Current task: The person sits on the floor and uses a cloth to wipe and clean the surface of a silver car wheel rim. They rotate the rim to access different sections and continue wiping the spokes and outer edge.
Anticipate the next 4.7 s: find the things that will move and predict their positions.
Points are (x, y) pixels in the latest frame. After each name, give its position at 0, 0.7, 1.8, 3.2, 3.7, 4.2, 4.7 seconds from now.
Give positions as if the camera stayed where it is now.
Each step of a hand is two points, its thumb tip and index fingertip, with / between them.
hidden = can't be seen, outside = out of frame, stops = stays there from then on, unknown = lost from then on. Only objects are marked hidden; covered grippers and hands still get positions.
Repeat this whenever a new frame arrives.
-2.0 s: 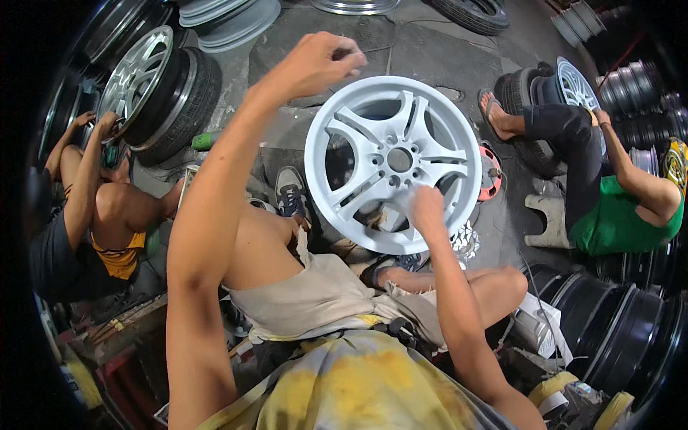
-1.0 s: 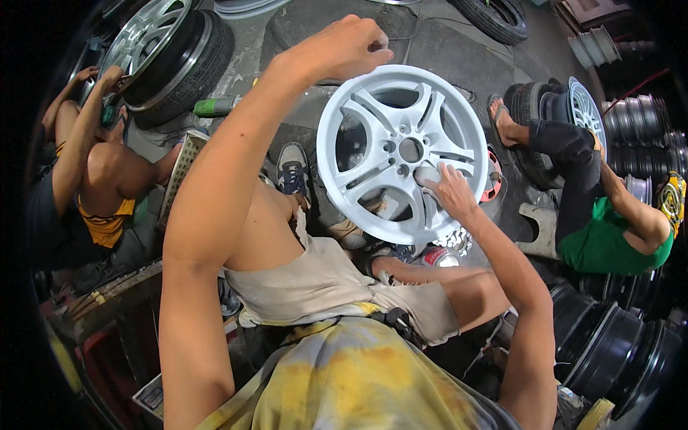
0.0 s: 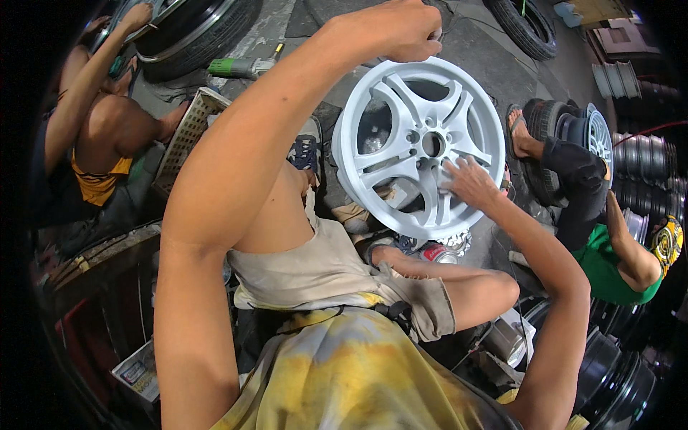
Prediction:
small grey wiping cloth: (446, 174) (459, 200) (448, 226) (428, 181) (417, 177) (415, 174) (411, 182)
left hand: (435, 43)/(420, 42) (439, 49)/(425, 43) (473, 84)/(454, 76) (468, 63)/(451, 53) (463, 72)/(447, 65) (449, 52)/(430, 44) (442, 56)/(425, 49)
right hand: (452, 185)/(447, 184) (455, 206)/(454, 198) (451, 224)/(451, 218) (427, 186)/(427, 178) (415, 185)/(417, 175) (413, 180)/(416, 171) (409, 187)/(413, 169)

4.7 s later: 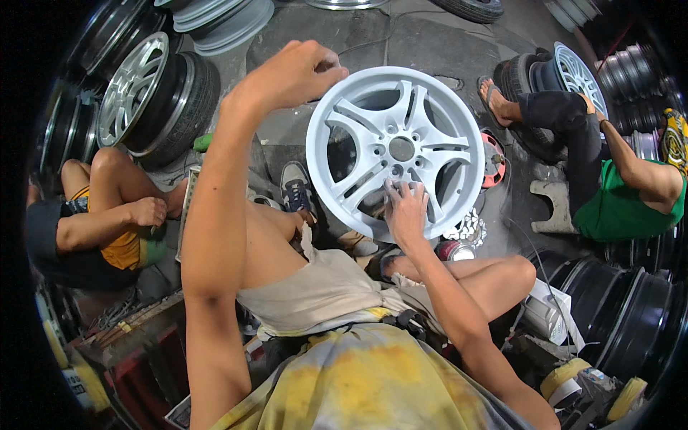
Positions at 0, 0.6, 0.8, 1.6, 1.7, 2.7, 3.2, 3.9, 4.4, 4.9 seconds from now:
small grey wiping cloth: (393, 189) (376, 189) (376, 189) (398, 167) (403, 167) (440, 192) (409, 208) (404, 204) (399, 178) (407, 176)
left hand: (343, 71)/(332, 70) (344, 73)/(334, 73) (342, 75)/(332, 76) (329, 88)/(320, 91) (311, 86)/(301, 91) (313, 149)/(302, 157) (316, 108)/(313, 107) (364, 186)/(384, 168) (374, 239)/(375, 234) (378, 281)/(382, 273)
right hand: (393, 195)/(391, 177) (379, 198)/(377, 179) (378, 200)/(374, 183) (405, 178)/(403, 171) (406, 177)/(401, 167) (444, 186)/(446, 193) (415, 200)/(411, 208) (403, 216)/(405, 199) (397, 185)/(397, 181) (398, 179)/(399, 183)

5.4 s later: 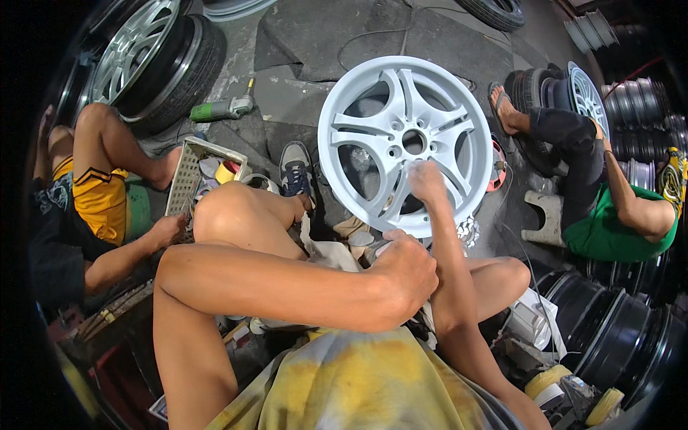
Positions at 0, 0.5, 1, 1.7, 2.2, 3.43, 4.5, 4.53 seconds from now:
small grey wiping cloth: (414, 169) (420, 161) (414, 165) (383, 223) (450, 185) (463, 161) (449, 128) (446, 128)
left hand: (386, 296)/(402, 276) (400, 282)/(400, 270) (405, 283)/(403, 267) (374, 293)/(385, 276) (382, 291)/(389, 274) (394, 271)/(393, 261) stops
right hand: (406, 171)/(408, 175) (417, 158)/(417, 157) (409, 165)/(414, 169) (390, 225)/(397, 224) (446, 187)/(442, 176) (463, 164)/(463, 155) (438, 139)/(438, 132) (439, 138)/(439, 132)

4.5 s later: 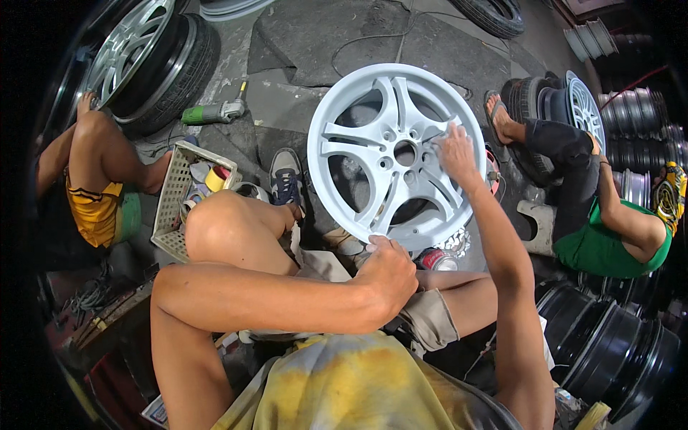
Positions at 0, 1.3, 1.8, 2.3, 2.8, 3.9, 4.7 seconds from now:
small grey wiping cloth: (442, 139) (423, 135) (403, 135) (402, 131) (415, 125) (418, 123) (406, 145)
right hand: (434, 149)/(435, 143) (416, 135)/(420, 133) (405, 139)/(406, 127) (402, 129)/(409, 133) (407, 124)/(410, 121) (422, 122)/(427, 124) (401, 139)/(413, 139)

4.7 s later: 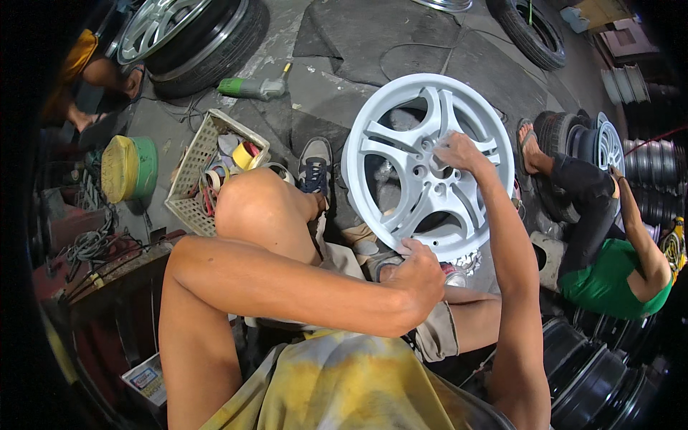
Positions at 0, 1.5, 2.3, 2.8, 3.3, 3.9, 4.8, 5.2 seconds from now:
small grey wiping cloth: (440, 157) (414, 205) (453, 183) (438, 215) (403, 233) (390, 221) (407, 235) (441, 239)
left hand: (406, 295)/(406, 277) (395, 303)/(399, 285) (452, 186)/(450, 164) (437, 212)/(433, 206) (386, 232)/(389, 230) (377, 224)/(378, 222) (389, 235)/(389, 231) (422, 249)/(424, 248)
right hand: (436, 150)/(446, 152) (415, 219)/(413, 197) (463, 191)/(455, 181) (440, 231)/(447, 214) (409, 246)/(407, 245) (397, 240)/(396, 240) (407, 245)/(407, 241) (444, 250)/(442, 247)

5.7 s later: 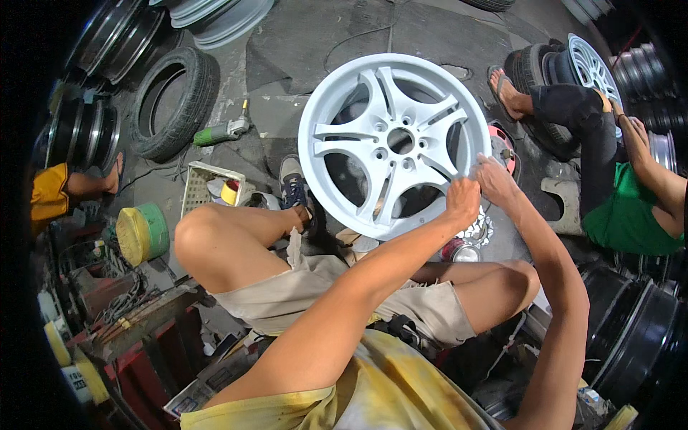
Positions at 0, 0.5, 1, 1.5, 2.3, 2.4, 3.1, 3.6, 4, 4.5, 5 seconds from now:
small grey wiping cloth: (475, 175) (476, 173) (411, 212) (409, 186) (485, 185) (490, 148) (374, 214) (382, 211) (361, 209) (369, 212) (378, 219)
left hand: (471, 191)/(467, 194) (470, 192)/(469, 194) (392, 225)/(395, 221) (354, 167)/(348, 159) (365, 126)/(345, 140) (369, 136)/(351, 158) (334, 82)/(324, 84) (307, 86)/(301, 87) (318, 89)/(311, 89) (312, 88)/(306, 89) (302, 82)/(292, 84)
right hand: (478, 180)/(478, 180) (478, 181)/(480, 181) (414, 223)/(414, 221) (424, 187)/(423, 182) (482, 174)/(478, 177) (497, 151)/(492, 156) (378, 221)/(372, 215) (386, 222)/(379, 215) (371, 215)/(363, 208) (380, 218)/(371, 209) (384, 224)/(370, 214)

